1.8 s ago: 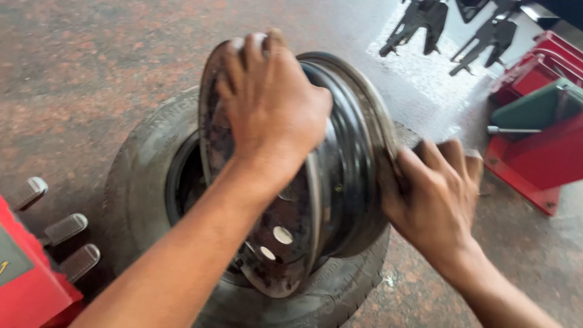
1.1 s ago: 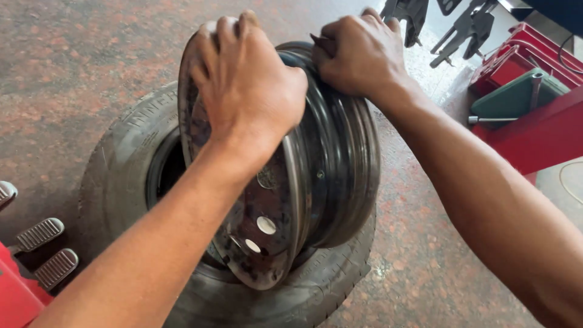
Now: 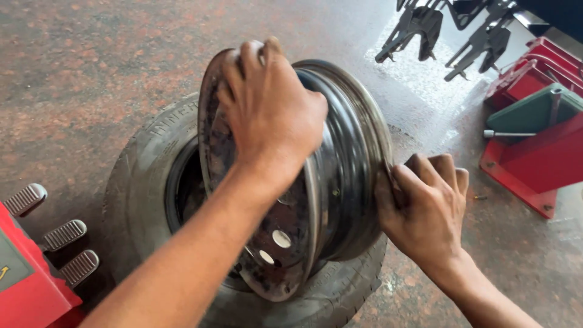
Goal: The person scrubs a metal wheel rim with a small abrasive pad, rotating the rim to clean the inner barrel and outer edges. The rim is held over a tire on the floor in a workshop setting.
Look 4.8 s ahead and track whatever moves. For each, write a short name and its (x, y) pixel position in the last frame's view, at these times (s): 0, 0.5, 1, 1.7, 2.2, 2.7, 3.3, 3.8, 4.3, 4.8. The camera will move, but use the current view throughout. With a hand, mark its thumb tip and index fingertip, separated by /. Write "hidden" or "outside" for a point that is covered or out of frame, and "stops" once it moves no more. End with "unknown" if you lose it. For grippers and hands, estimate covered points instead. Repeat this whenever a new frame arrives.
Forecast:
black steel wheel rim: (295, 173) (297, 174) (312, 166) (306, 171) (306, 169) (302, 163) (307, 168) (304, 163) (295, 163) (302, 165)
small brown abrasive pad: (394, 182) (390, 158) (434, 125) (417, 133) (390, 97) (370, 75) (348, 53) (386, 92) (388, 108) (374, 68)
left hand: (296, 94)/(259, 38) (294, 94)/(259, 40) (320, 165)/(290, 141) (308, 114)/(272, 99) (314, 94)/(255, 28) (316, 96)/(256, 32) (320, 98)/(262, 35) (320, 94)/(260, 31) (318, 95)/(257, 30) (323, 99)/(262, 31)
right hand: (377, 167)/(390, 171) (375, 146)/(388, 158) (448, 111)/(437, 124) (410, 144)/(427, 119) (382, 101)/(394, 91) (359, 80)/(374, 74) (343, 63)/(352, 51) (376, 97)/(396, 100) (373, 106)/(393, 116) (360, 74)/(386, 71)

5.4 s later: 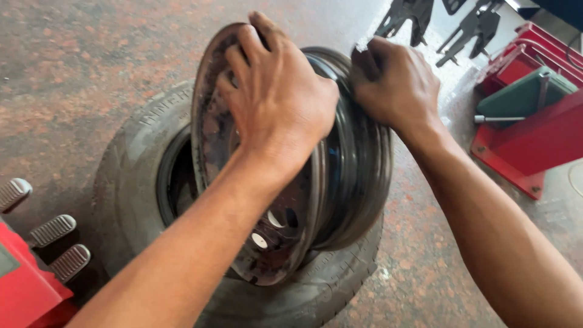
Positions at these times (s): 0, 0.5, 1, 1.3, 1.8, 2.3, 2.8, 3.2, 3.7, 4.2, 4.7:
small brown abrasive pad: (366, 62) (388, 118) (367, 71) (389, 156) (391, 134) (366, 147) (367, 131) (365, 177) (360, 139) (352, 74) (315, 52)
left hand: (312, 75)/(243, 10) (305, 77)/(242, 11) (309, 75)/(246, 15) (303, 79)/(243, 15) (292, 78)/(239, 16) (296, 77)/(246, 15) (298, 78)/(247, 18) (292, 78)/(246, 19) (290, 79)/(243, 23) (298, 76)/(247, 21) (291, 72)/(242, 16)
right hand: (357, 67)/(372, 72) (374, 112)/(390, 124) (358, 69)/(374, 74) (373, 129)/(388, 134) (376, 132)/(396, 137) (365, 168)/(372, 136) (372, 151)/(365, 124) (367, 183)/(367, 154) (363, 153)/(360, 126) (356, 93)/(350, 81) (327, 61)/(324, 55)

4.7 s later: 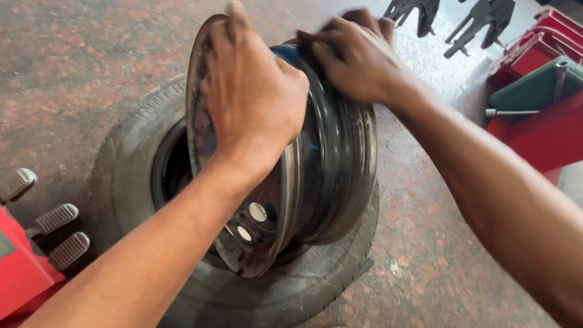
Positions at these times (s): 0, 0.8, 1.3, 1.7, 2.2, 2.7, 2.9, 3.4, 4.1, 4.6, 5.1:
black steel wheel rim: (282, 145) (294, 158) (289, 148) (289, 147) (284, 143) (281, 139) (286, 141) (285, 141) (289, 139) (283, 137) (284, 142)
small brown abrasive pad: (308, 40) (341, 87) (341, 84) (351, 101) (372, 75) (377, 82) (340, 26) (376, 66) (327, 20) (370, 68) (348, 48)
left hand: (277, 60)/(226, 5) (288, 109)/(264, 154) (282, 74)/(233, 28) (283, 59)/(239, 28) (279, 63)/(231, 19) (288, 65)/(236, 12) (294, 70)/(245, 21) (297, 72)/(242, 19) (298, 66)/(254, 30) (293, 64)/(240, 13) (292, 63)/(240, 19)
right hand: (319, 49)/(318, 43) (354, 105)/(345, 67) (326, 125)/(343, 76) (343, 149)/(355, 93) (362, 86)/(382, 75) (364, 82)/(387, 84) (338, 36)/(356, 35) (363, 66)/(396, 82) (327, 29)/(343, 23) (359, 65)/(379, 68) (341, 53)/(350, 40)

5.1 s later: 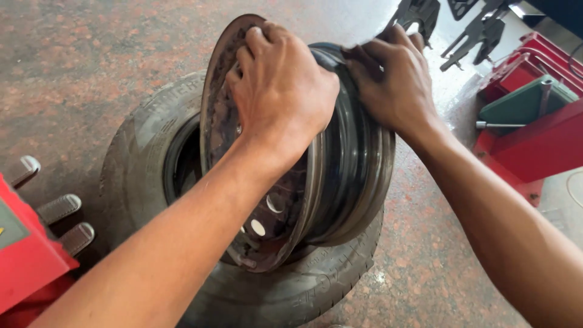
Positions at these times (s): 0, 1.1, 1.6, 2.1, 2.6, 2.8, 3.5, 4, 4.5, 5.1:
black steel wheel rim: (297, 144) (300, 146) (304, 149) (304, 147) (304, 150) (299, 143) (305, 144) (309, 147) (310, 152) (313, 152)
small brown abrasive pad: (359, 57) (366, 144) (369, 167) (350, 62) (338, 56) (365, 156) (346, 53) (380, 97) (377, 136) (364, 76)
left hand: (309, 69)/(261, 25) (293, 67)/(257, 33) (294, 65)/(256, 27) (293, 67)/(264, 38) (292, 70)/(260, 44) (292, 65)/(254, 31) (298, 62)/(268, 32) (306, 64)/(267, 27) (298, 67)/(257, 28) (297, 60)/(257, 16)
right hand: (352, 62)/(360, 50) (366, 156)/(363, 128) (368, 181)/(372, 148) (358, 76)/(352, 76) (349, 69)/(342, 64) (362, 160)/(361, 138) (352, 68)/(347, 64) (381, 115)/(374, 96) (376, 161)/(374, 135) (362, 82)/(357, 73)

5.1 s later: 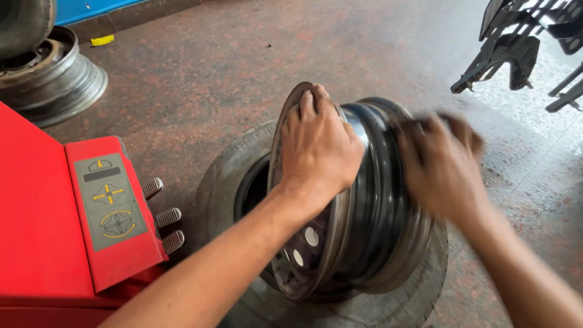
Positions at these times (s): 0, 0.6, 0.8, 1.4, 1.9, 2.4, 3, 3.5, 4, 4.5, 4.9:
black steel wheel rim: (352, 193) (347, 190) (358, 192) (359, 195) (352, 193) (363, 193) (363, 201) (358, 198) (365, 200) (358, 195) (364, 199)
small brown abrasive pad: (406, 129) (392, 102) (439, 184) (416, 182) (412, 167) (358, 203) (343, 143) (330, 126) (345, 138) (366, 153) (335, 171)
left hand: (341, 117)/(314, 83) (340, 188)/(320, 119) (350, 238)/(329, 163) (344, 133)/(308, 99) (340, 124)/(314, 102) (334, 123)/(318, 97) (325, 125)/(315, 100) (322, 131)/(310, 106) (335, 149)/(306, 107) (309, 180)/(277, 126) (349, 229)/(327, 213)
right hand: (403, 134)/(401, 126) (391, 114)/(383, 99) (433, 189)/(427, 161) (413, 197)/(414, 172) (412, 187)/(413, 161) (364, 233)/(358, 195) (384, 193)/(343, 153) (375, 174)/(328, 131) (364, 133)/(353, 119) (383, 173)/(370, 148) (367, 203)/(336, 166)

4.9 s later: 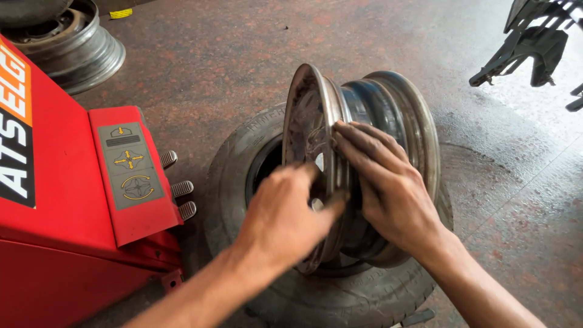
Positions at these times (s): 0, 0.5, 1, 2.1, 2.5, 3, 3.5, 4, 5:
small brown abrasive pad: (335, 142) hidden hidden hidden hidden hidden hidden hidden (286, 101)
left hand: (345, 196)/(326, 182) (343, 220)/(333, 216) (338, 221)/(324, 220) (338, 244)/(325, 244) (321, 200)/(308, 191) (331, 211)/(315, 201) (335, 222)/(314, 198) (335, 221)/(317, 203) (334, 198)/(317, 189)
right hand: (363, 174)/(336, 136) (351, 206)/(319, 167) (352, 136)/(315, 101) (355, 151)/(315, 119) (358, 182)/(296, 162) (349, 147)/(303, 110) (333, 182)/(319, 131) (311, 112)/(301, 87) (313, 164)/(296, 146)

